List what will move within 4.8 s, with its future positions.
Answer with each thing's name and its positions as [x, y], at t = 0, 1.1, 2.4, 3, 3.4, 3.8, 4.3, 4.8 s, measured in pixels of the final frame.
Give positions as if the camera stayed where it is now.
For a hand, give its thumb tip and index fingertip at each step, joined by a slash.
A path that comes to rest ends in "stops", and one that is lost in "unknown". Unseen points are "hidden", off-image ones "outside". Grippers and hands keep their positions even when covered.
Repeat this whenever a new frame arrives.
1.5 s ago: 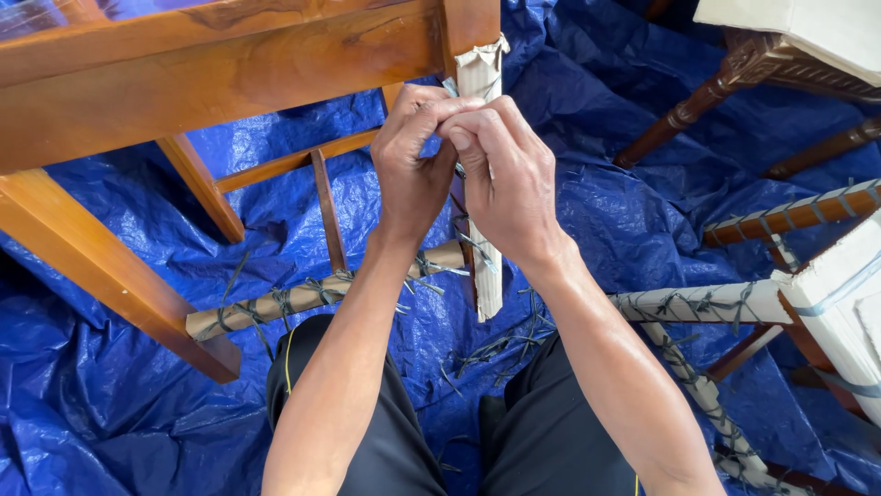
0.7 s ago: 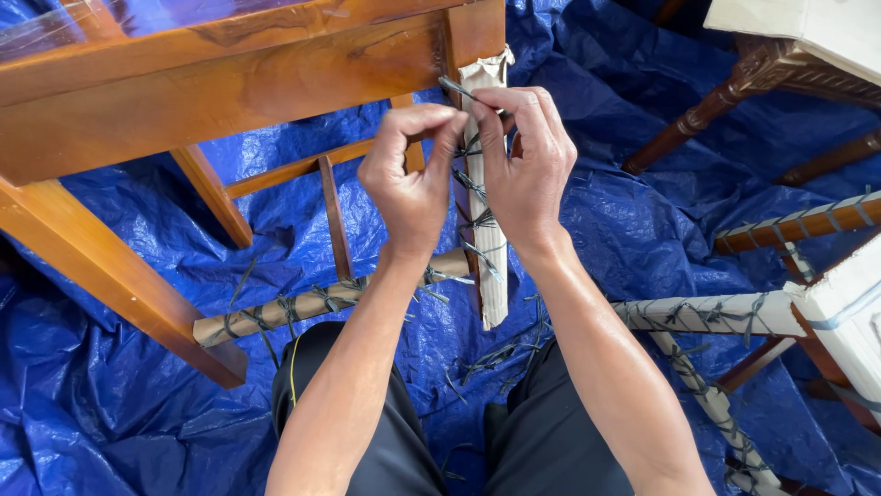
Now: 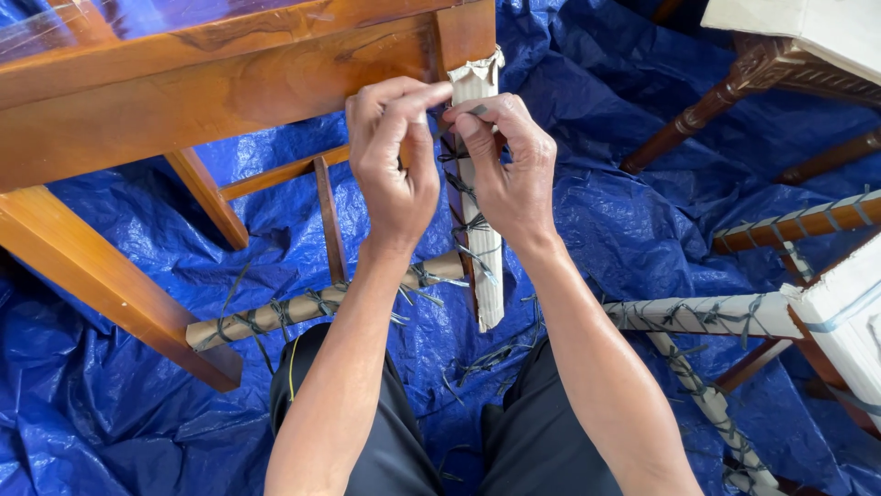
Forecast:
gray plastic twine strand: hidden hidden hidden hidden [568, 402] [568, 402] [590, 397] outside
left hand: [431, 110]/[446, 94] [457, 106]/[462, 113] [362, 103]/[399, 106] [376, 162]/[384, 163] [537, 300]/[528, 295] [506, 376]/[500, 370] [492, 369]/[493, 361] [497, 407]/[502, 393]
right hand: [462, 120]/[459, 118] [468, 114]/[473, 116] [606, 127]/[595, 106] [595, 363]/[600, 347] [832, 480]/[835, 469] [795, 439]/[798, 431] [706, 413]/[705, 398] [615, 441]/[616, 404]

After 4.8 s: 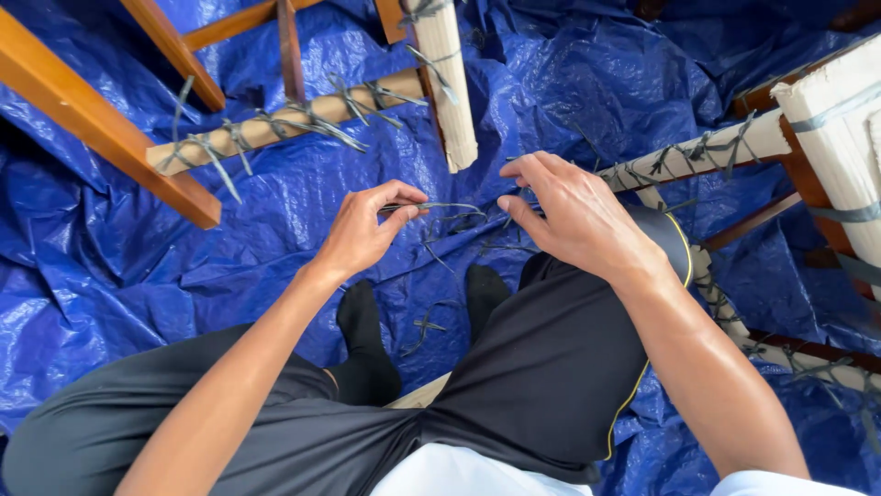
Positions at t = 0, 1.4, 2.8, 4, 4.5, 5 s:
gray plastic twine strand: [446, 205] hidden [379, 146] [377, 141] [376, 140] [385, 143]
left hand: [415, 207]/[423, 198] [444, 131]/[446, 122] [427, 156]/[427, 153] [413, 137]/[412, 119] [413, 144]/[412, 139] [422, 131]/[424, 125]
right hand: [504, 203]/[510, 173] [508, 97]/[496, 91] [436, 134]/[439, 128] [428, 136]/[430, 131] [427, 127]/[437, 127] [434, 137]/[435, 128]

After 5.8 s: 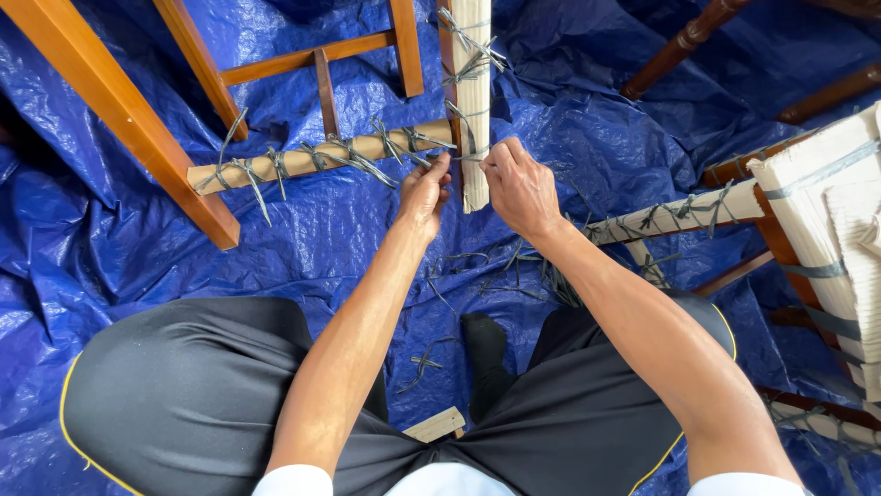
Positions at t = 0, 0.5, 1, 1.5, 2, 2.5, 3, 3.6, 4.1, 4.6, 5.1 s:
right hand: [483, 167]/[491, 165] [487, 164]/[495, 160] [478, 164]/[481, 162] [475, 164]/[477, 166] [466, 168]/[470, 171] [460, 175]/[457, 181] [454, 178]/[447, 191] [469, 166]/[470, 172] [468, 160]/[464, 169] [468, 153]/[463, 167] [480, 151]/[476, 165]

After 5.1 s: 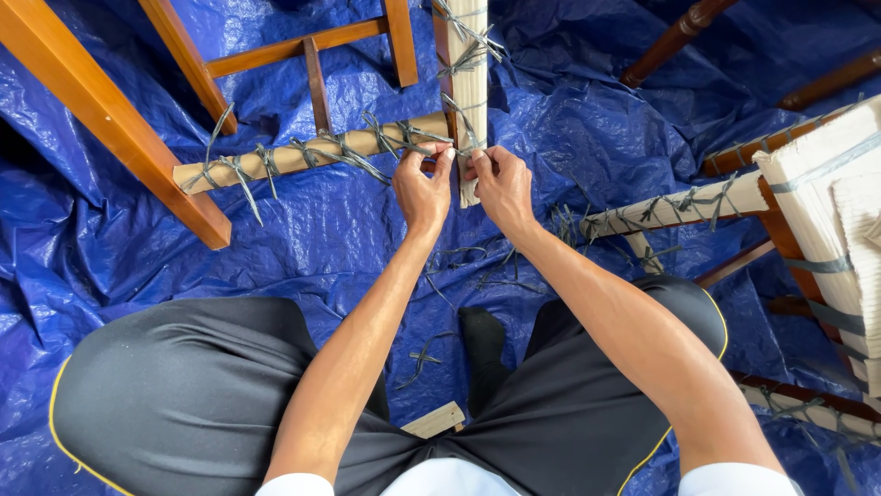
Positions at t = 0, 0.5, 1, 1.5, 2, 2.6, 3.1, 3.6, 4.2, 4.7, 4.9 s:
gray plastic twine strand: [464, 152] [490, 156] stops
gray plastic twine strand: hidden [470, 245] [470, 245] [485, 232] [549, 240] [549, 136] [505, 160] [499, 170] [455, 176] [466, 187] [467, 188]
left hand: [451, 151]/[446, 149] [440, 240]/[435, 240] [463, 269]/[457, 260] [479, 229]/[478, 228] [526, 195]/[535, 200] [441, 175]/[448, 173] [443, 174]/[449, 155] [436, 175]/[437, 176] [448, 189]/[446, 194] [460, 193]/[456, 196] [466, 198]/[463, 199]
right hand: [479, 149]/[475, 163] [566, 167]/[578, 168] [585, 180]/[596, 182] [585, 173]/[594, 174] [553, 182]/[551, 191] [569, 141]/[568, 148] [516, 157]/[504, 156] [510, 164]/[505, 161] [512, 186]/[498, 187] [485, 191]/[491, 188] [478, 190]/[481, 189]

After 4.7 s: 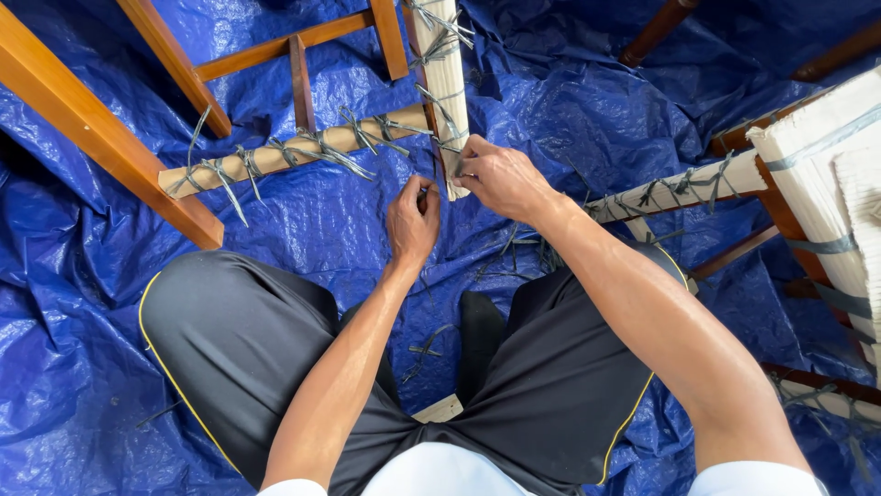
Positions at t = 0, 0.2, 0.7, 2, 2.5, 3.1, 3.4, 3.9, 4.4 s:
left hand: [434, 185]/[431, 188] [440, 190]/[436, 192] [444, 186]/[439, 188] [444, 173]/[448, 193] [429, 171]/[429, 173] [422, 162]/[421, 166] stops
right hand: [457, 183]/[464, 179] [450, 182]/[454, 181] [448, 179]/[441, 173] [450, 187]/[456, 179] [456, 179]/[467, 175] [467, 182]/[480, 178] [453, 187]/[469, 174] [457, 182]/[473, 182] [456, 179]/[464, 184]

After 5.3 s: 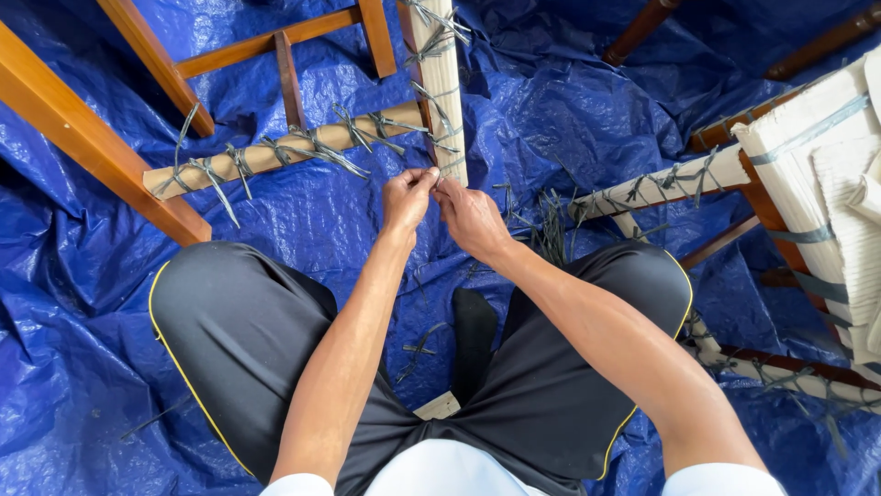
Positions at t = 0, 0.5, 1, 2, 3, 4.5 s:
right hand: [442, 197]/[441, 192] [449, 187]/[457, 175] [448, 182]/[451, 178] [445, 176]/[447, 181] [447, 173]/[445, 181] [455, 167]/[458, 178]

